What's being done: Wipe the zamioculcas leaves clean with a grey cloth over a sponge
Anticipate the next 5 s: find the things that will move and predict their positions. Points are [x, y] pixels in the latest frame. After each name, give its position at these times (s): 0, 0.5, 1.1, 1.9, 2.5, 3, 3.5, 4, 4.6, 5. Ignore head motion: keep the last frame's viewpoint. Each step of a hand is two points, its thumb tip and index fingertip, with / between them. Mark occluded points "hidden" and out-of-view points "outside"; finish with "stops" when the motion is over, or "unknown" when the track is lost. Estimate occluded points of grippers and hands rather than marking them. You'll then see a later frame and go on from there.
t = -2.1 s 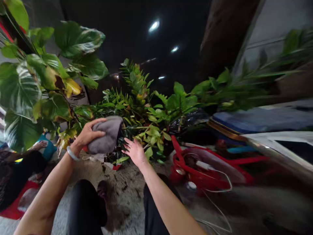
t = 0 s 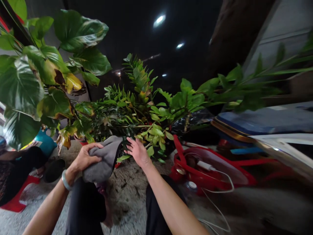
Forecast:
grey cloth over sponge: [104, 160] [115, 158] [114, 164] [90, 130] [87, 127] [86, 131] [106, 147] [114, 151] stops
left hand: [101, 159]/[101, 149] [113, 157]/[117, 148] [112, 163]/[117, 154] [88, 133]/[85, 124] [87, 129]/[83, 121] [83, 133]/[78, 125] [104, 144]/[100, 136] [113, 151]/[115, 140] [112, 149]/[114, 138] [112, 152]/[116, 142]

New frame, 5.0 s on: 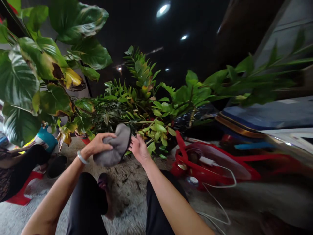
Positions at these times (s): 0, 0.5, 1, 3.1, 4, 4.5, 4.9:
grey cloth over sponge: [114, 147] [108, 135] [97, 129] [111, 155] [103, 157] [95, 148] [93, 138]
left hand: [113, 149]/[117, 139] [107, 136]/[106, 127] [95, 133]/[92, 123] [107, 153]/[109, 143] [101, 156]/[102, 148] [94, 147]/[93, 139] [91, 136]/[88, 127]

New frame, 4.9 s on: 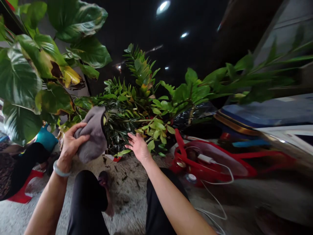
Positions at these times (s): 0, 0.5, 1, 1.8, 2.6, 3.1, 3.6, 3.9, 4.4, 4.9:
grey cloth over sponge: [93, 136] [116, 133] [114, 148] [99, 126] [100, 163] [103, 147] [113, 125] [111, 148] [113, 167] [109, 165]
left hand: [91, 135]/[87, 125] [112, 133]/[113, 124] [113, 148]/[116, 139] [97, 131]/[95, 122] [98, 163]/[101, 153] [101, 150]/[103, 142] [109, 128]/[110, 119] [108, 146]/[109, 137] [111, 167]/[117, 160] [106, 163]/[111, 157]

